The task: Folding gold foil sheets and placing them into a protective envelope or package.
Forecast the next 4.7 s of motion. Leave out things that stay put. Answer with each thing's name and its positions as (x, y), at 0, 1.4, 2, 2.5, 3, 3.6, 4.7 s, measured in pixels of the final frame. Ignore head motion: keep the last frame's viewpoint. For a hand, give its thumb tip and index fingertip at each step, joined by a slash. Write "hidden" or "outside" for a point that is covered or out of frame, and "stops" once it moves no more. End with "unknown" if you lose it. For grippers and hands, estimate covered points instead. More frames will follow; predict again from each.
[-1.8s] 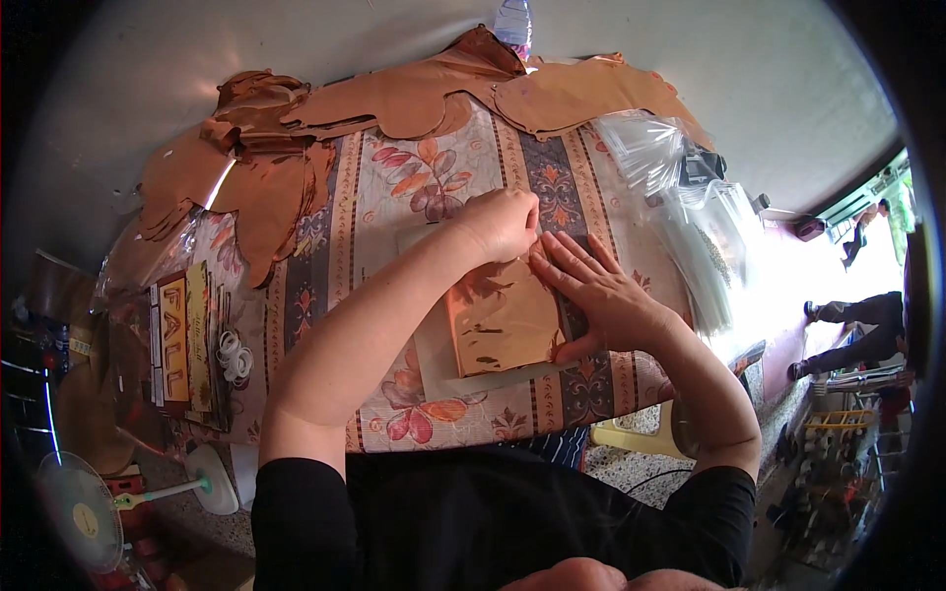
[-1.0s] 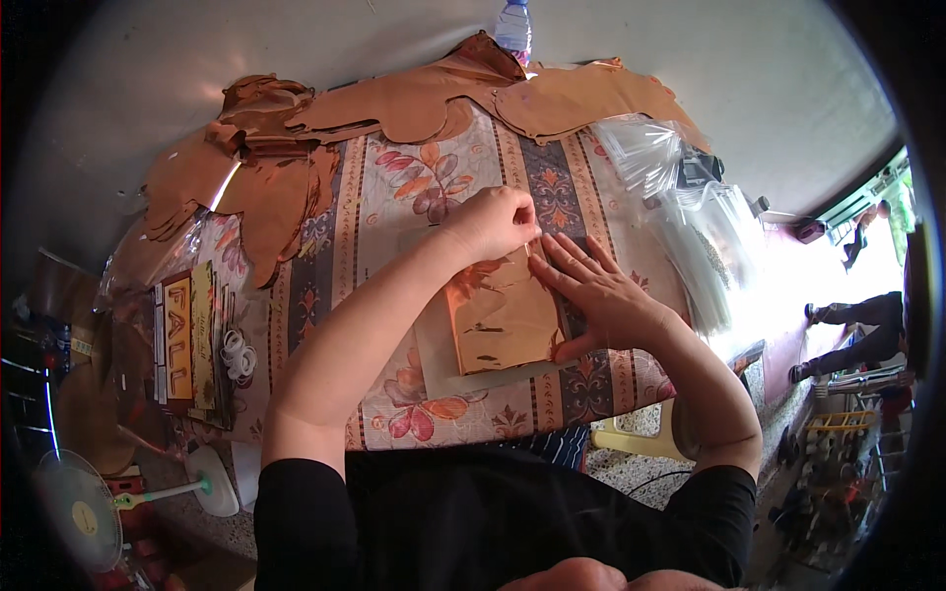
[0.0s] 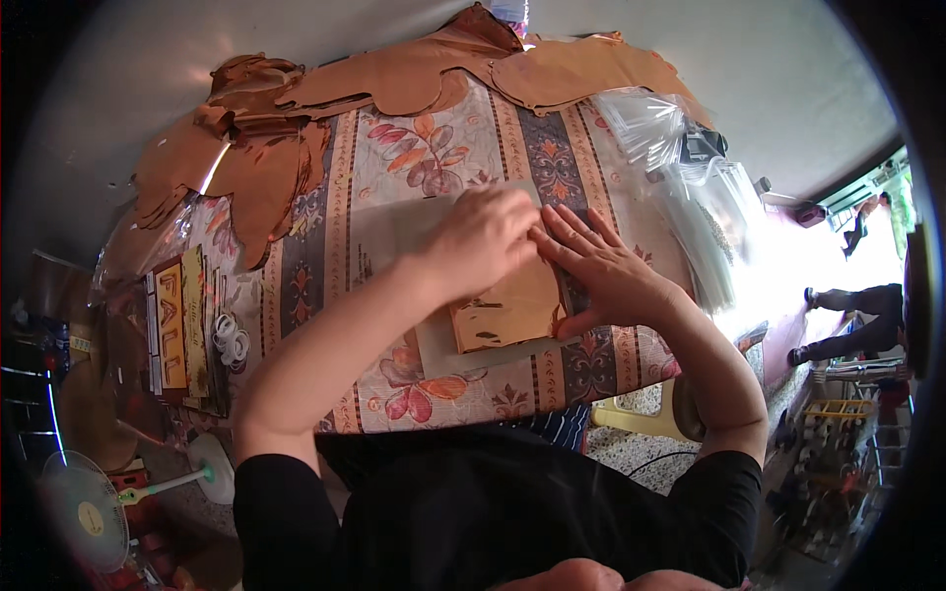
folded gold foil sheet: (506, 295) (495, 264) (491, 272) stops
left hand: (532, 254)/(527, 215) (505, 356)/(516, 289) (505, 333)/(506, 327) (511, 335)/(517, 319) (510, 338)/(517, 319) (500, 337)/(524, 323) (506, 344)/(522, 326)
right hand: (560, 341)/(534, 228) (522, 283)/(517, 211) unknown

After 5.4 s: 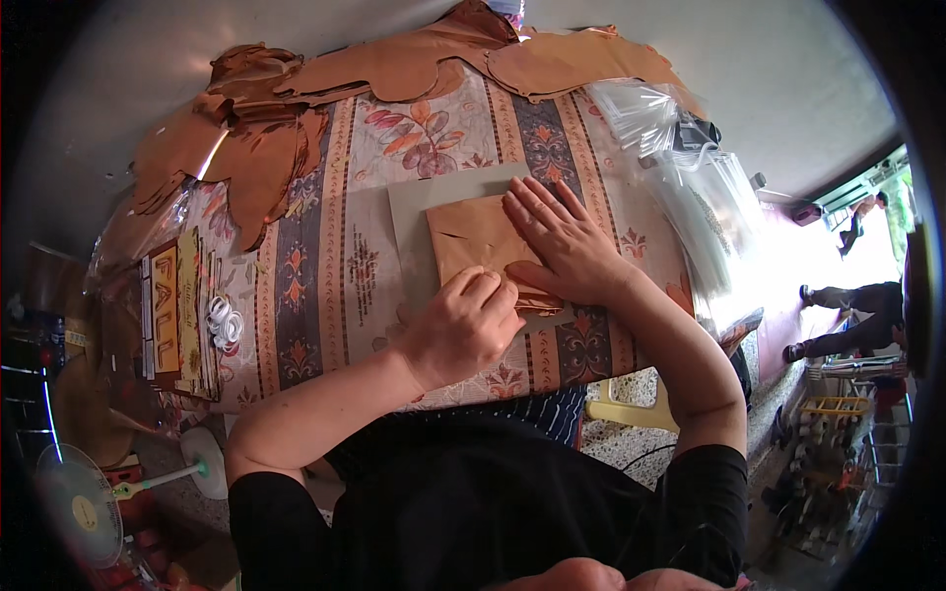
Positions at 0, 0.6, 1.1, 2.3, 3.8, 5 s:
folded gold foil sheet: (486, 254) (486, 253) (486, 254) (492, 250) (499, 264) (505, 261)
left hand: (510, 321)/(505, 311) (503, 320)/(498, 313) (517, 318)/(518, 307) (518, 305)/(518, 295) (498, 320)/(487, 220) (492, 334)/(480, 220)

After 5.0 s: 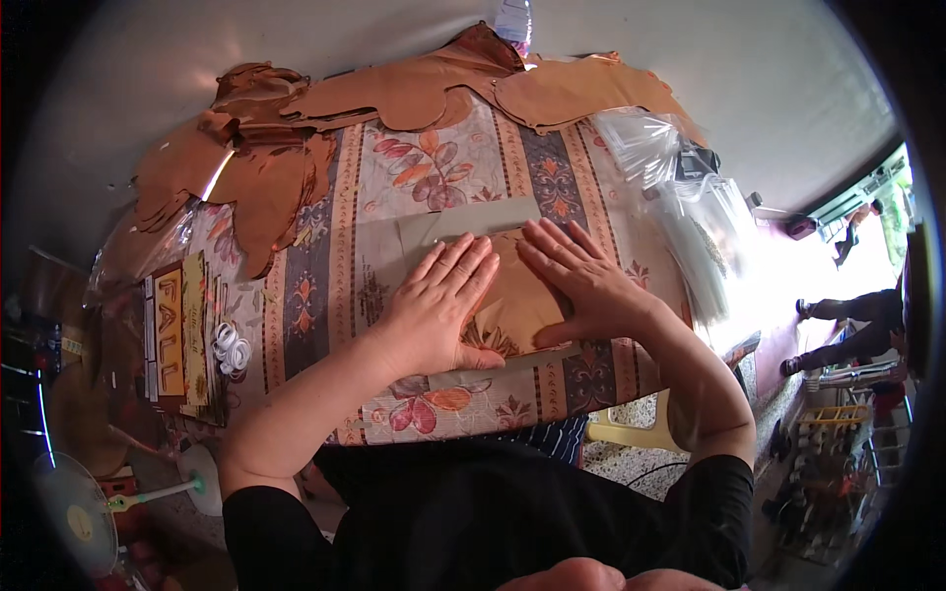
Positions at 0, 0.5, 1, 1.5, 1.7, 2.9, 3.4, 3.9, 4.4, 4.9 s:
folded gold foil sheet: (513, 293) (511, 293) (506, 294) (502, 295) (502, 294) (510, 295) (506, 294) (508, 294) (450, 301) (447, 302)
grey backing card: (488, 284) (487, 286) (488, 287) (484, 288) (484, 289) (487, 289) (488, 288) (481, 288) (436, 296) (433, 296)
clear plastic bag with printed warning: (390, 291) (390, 291) (390, 291) (399, 302) (399, 302) (397, 295) (406, 295) (402, 297) (424, 298) (426, 298)
left hand: (500, 364)/(489, 252) (495, 346)/(483, 250) (458, 338)/(444, 271) (465, 341)/(452, 264) (471, 343)/(462, 265) (477, 328)/(484, 301) (489, 361)/(467, 261) (503, 347)/(479, 257) (502, 343)/(484, 255) (481, 347)/(461, 265)
right hand: (541, 343)/(524, 240) (558, 353)/(529, 231) stops

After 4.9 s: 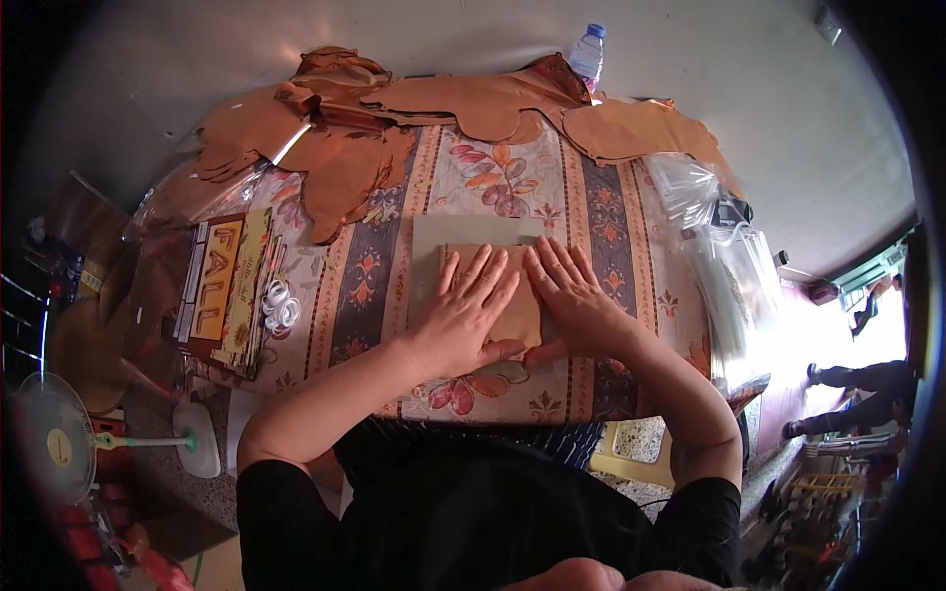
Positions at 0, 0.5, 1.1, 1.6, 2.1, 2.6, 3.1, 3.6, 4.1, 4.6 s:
folded gold foil sheet: (494, 301) (497, 303) (500, 272) (494, 284) (492, 283) (489, 277) (485, 274) (486, 273) (478, 279) (473, 282)
grey backing card: (482, 294) (488, 296) (495, 265) (497, 276) (496, 273) (491, 268) (486, 264) (490, 263) (481, 268) (478, 271)
clear plastic bag with printed warning: (476, 294) (488, 296) (499, 272) (498, 285) (498, 280) (492, 276) (487, 272) (490, 272) (482, 276) (480, 279)
left hand: (518, 348)/(512, 270) (518, 362)/(512, 273) (502, 369)/(524, 331) (501, 405)/(509, 366) (507, 411)/(518, 366) (511, 409)/(521, 361) (508, 411)/(519, 365) (442, 215)/(434, 201) (448, 211)/(432, 216) (449, 195)/(439, 206)
right hand: (530, 366)/(533, 249) (552, 356)/(554, 243) (552, 340)/(578, 259) (554, 344)/(559, 315) (542, 342)/(543, 333) (535, 332)/(531, 318) (528, 339)/(531, 331) (523, 339)/(528, 333) stops

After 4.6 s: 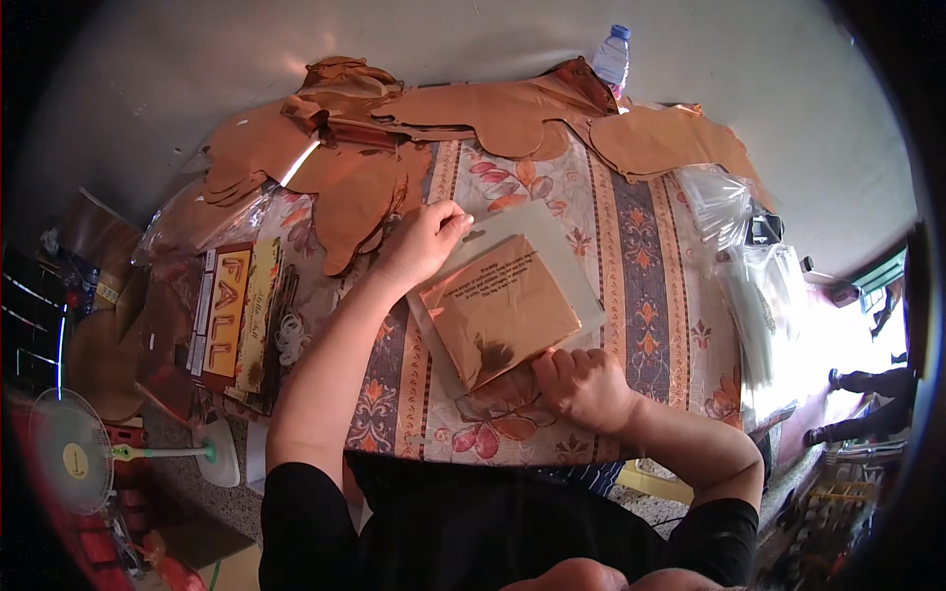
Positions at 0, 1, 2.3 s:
left hand: (471, 217)/(461, 228) (478, 213)/(467, 213) (517, 411)/(508, 398)
right hand: (550, 379)/(555, 371) (553, 360)/(561, 343) (552, 357)/(568, 345)

